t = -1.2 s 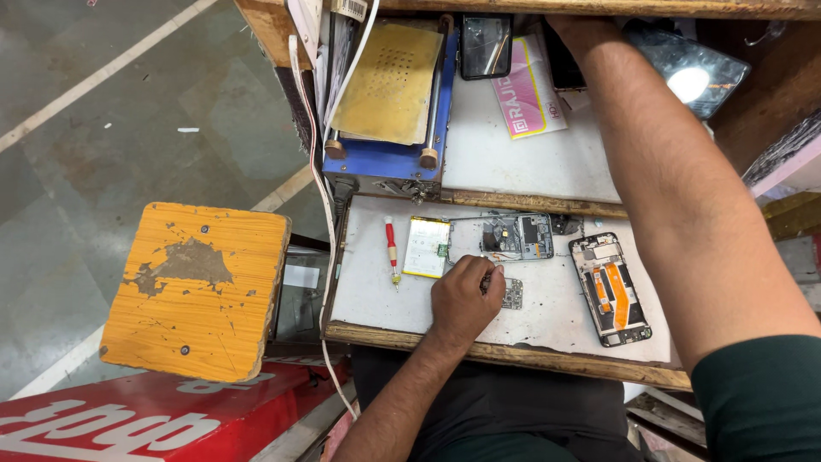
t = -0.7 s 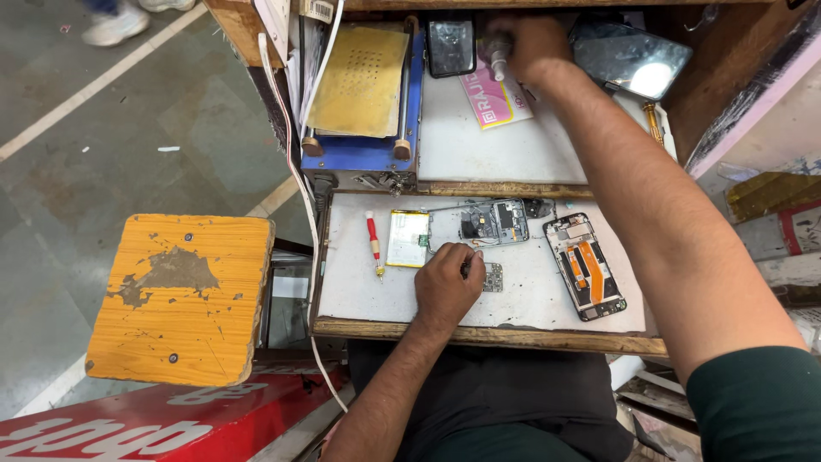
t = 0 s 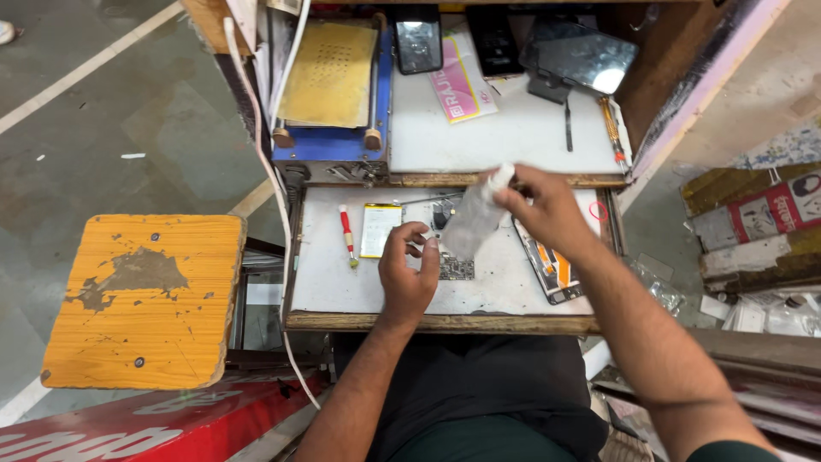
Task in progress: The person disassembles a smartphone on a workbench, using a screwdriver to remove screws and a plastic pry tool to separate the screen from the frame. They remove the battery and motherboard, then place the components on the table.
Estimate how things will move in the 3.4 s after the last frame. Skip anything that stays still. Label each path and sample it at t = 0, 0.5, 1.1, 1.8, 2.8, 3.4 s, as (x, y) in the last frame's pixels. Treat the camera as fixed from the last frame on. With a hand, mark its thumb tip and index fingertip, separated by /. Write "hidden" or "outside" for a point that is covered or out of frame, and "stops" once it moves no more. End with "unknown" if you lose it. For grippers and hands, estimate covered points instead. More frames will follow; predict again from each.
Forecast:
clear spray bottle with white nozzle: (473, 216) (423, 309) (420, 328) (421, 320) (415, 106) (430, 110)
left hand: (436, 240)/(426, 224) (436, 321)/(407, 257) (443, 324)/(429, 274) (444, 320)/(419, 275) (439, 123)/(431, 67) (338, 265)/(330, 249)
right hand: (493, 194)/(485, 176) (447, 284)/(446, 255) (497, 274)/(485, 253) (521, 270)/(514, 271) (511, 426)/(504, 425) (545, 456)/outside

